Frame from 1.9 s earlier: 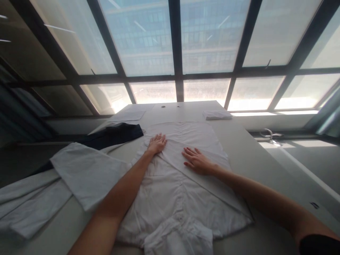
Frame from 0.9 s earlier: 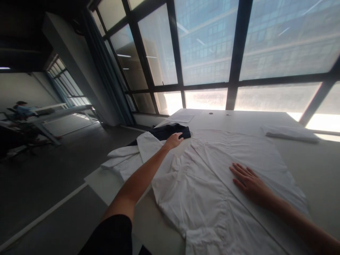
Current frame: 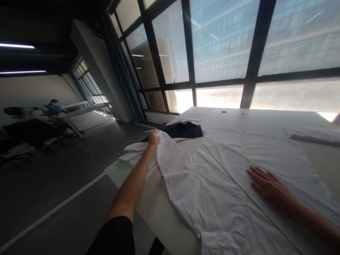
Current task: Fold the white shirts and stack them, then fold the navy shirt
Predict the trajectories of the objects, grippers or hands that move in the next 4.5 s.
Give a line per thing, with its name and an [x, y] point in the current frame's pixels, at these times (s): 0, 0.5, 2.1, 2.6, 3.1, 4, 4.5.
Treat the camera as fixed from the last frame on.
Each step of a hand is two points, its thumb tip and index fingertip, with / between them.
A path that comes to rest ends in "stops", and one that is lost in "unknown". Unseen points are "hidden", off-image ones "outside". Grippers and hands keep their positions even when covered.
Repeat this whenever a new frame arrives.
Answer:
white long-sleeved collared shirt: [234, 186] [238, 187] [243, 189] [243, 189] [244, 191] [240, 191] [246, 190]
left hand: [158, 137]/[158, 131] [210, 144]/[221, 135] [198, 147]/[202, 150] [199, 155]/[201, 152] [199, 155]/[200, 153] unknown
right hand: [251, 185]/[246, 172] [242, 160]/[236, 150] [288, 136]/[287, 136] [298, 148]/[295, 148] [287, 159]/[290, 159] [300, 158]/[300, 154] [297, 157]/[294, 153]

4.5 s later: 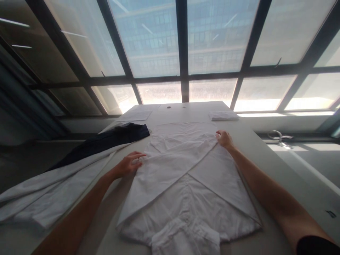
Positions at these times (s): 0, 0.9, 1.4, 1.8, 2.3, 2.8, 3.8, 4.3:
left hand: [144, 163]/[147, 157] [163, 178]/[169, 165] [156, 197]/[165, 181] [145, 195]/[155, 187] [149, 179]/[156, 170] [139, 210]/[151, 190] [149, 177]/[150, 165] [160, 167]/[160, 156]
right hand: [215, 135]/[214, 133] [207, 139]/[205, 134] [210, 141]/[208, 137] stops

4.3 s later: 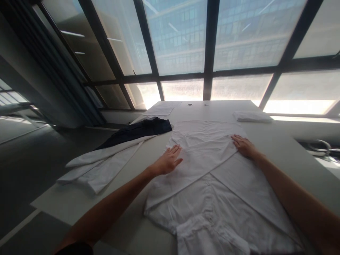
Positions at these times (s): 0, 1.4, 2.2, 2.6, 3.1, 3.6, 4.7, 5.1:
left hand: [182, 161]/[183, 150] [195, 168]/[200, 158] [192, 182]/[200, 166] [197, 169]/[202, 157] [197, 162]/[202, 152] [190, 156]/[194, 147] [183, 175]/[191, 165] [174, 193]/[183, 179]
right hand: [234, 141]/[230, 136] [222, 143]/[221, 136] [222, 144]/[220, 136] [222, 144]/[220, 137] [221, 140]/[219, 133] stops

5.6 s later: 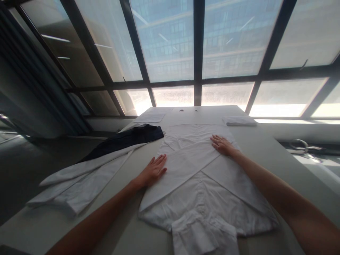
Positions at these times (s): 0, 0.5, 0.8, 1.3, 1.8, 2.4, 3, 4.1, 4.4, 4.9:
left hand: [167, 168]/[168, 157] [164, 189]/[174, 178] [159, 200]/[170, 188] [176, 195]/[187, 185] [190, 198]/[201, 183] [178, 228]/[194, 211] [182, 224]/[189, 222] [182, 191]/[174, 198] [204, 213]/[216, 198] [207, 223]/[217, 198]

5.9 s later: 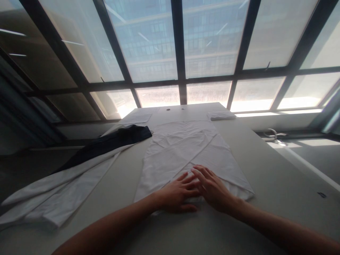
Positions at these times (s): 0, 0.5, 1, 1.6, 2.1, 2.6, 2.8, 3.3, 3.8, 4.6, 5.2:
white long-sleeved collared shirt: [191, 159] [191, 159] [191, 159] [195, 162] [201, 165] [206, 162] [207, 157] [214, 158] [210, 161] [206, 153] [205, 153]
left hand: [197, 214]/[208, 196] [197, 213]/[208, 192] [189, 211]/[196, 182] [204, 218]/[206, 187] [221, 219]/[224, 190] [190, 158]/[191, 151] [183, 147]/[185, 142] [179, 140]/[180, 135] [175, 145]/[174, 139] [172, 169]/[163, 159] [173, 152]/[174, 145]
right hand: [200, 183]/[190, 171] [200, 200]/[196, 177] [203, 201]/[194, 182] [225, 203]/[205, 189] [202, 192]/[200, 175] [225, 185]/[215, 169] [238, 180]/[226, 167] [259, 159]/[260, 151] [247, 165]/[253, 157] [233, 142]/[230, 136] [229, 144]/[230, 140]

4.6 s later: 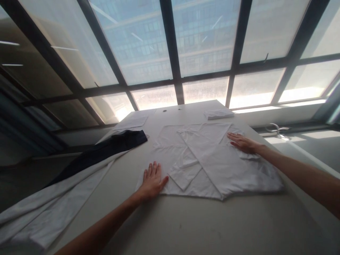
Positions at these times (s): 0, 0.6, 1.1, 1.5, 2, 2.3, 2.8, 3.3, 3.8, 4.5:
white long-sleeved collared shirt: [202, 157] [201, 157] [196, 155] [196, 155] [196, 155] [196, 155] [196, 155] [196, 155] [198, 155] [197, 145]
left hand: [167, 176]/[159, 165] [169, 157]/[170, 149] [159, 155]/[157, 148] [154, 155]/[152, 149] [164, 162]/[167, 152] [164, 161]/[166, 152] [163, 162]/[166, 154] [154, 182]/[159, 168] [143, 197]/[154, 182] [144, 165]/[146, 166]
right hand: [231, 142]/[228, 136] [228, 145]/[228, 140] [225, 141]/[226, 135] [226, 140]/[227, 135] [240, 136]/[236, 131] [235, 143]/[232, 135] [253, 154]/[246, 146] [261, 170]/[253, 158] [269, 178]/[255, 166] [262, 149]/[259, 149]

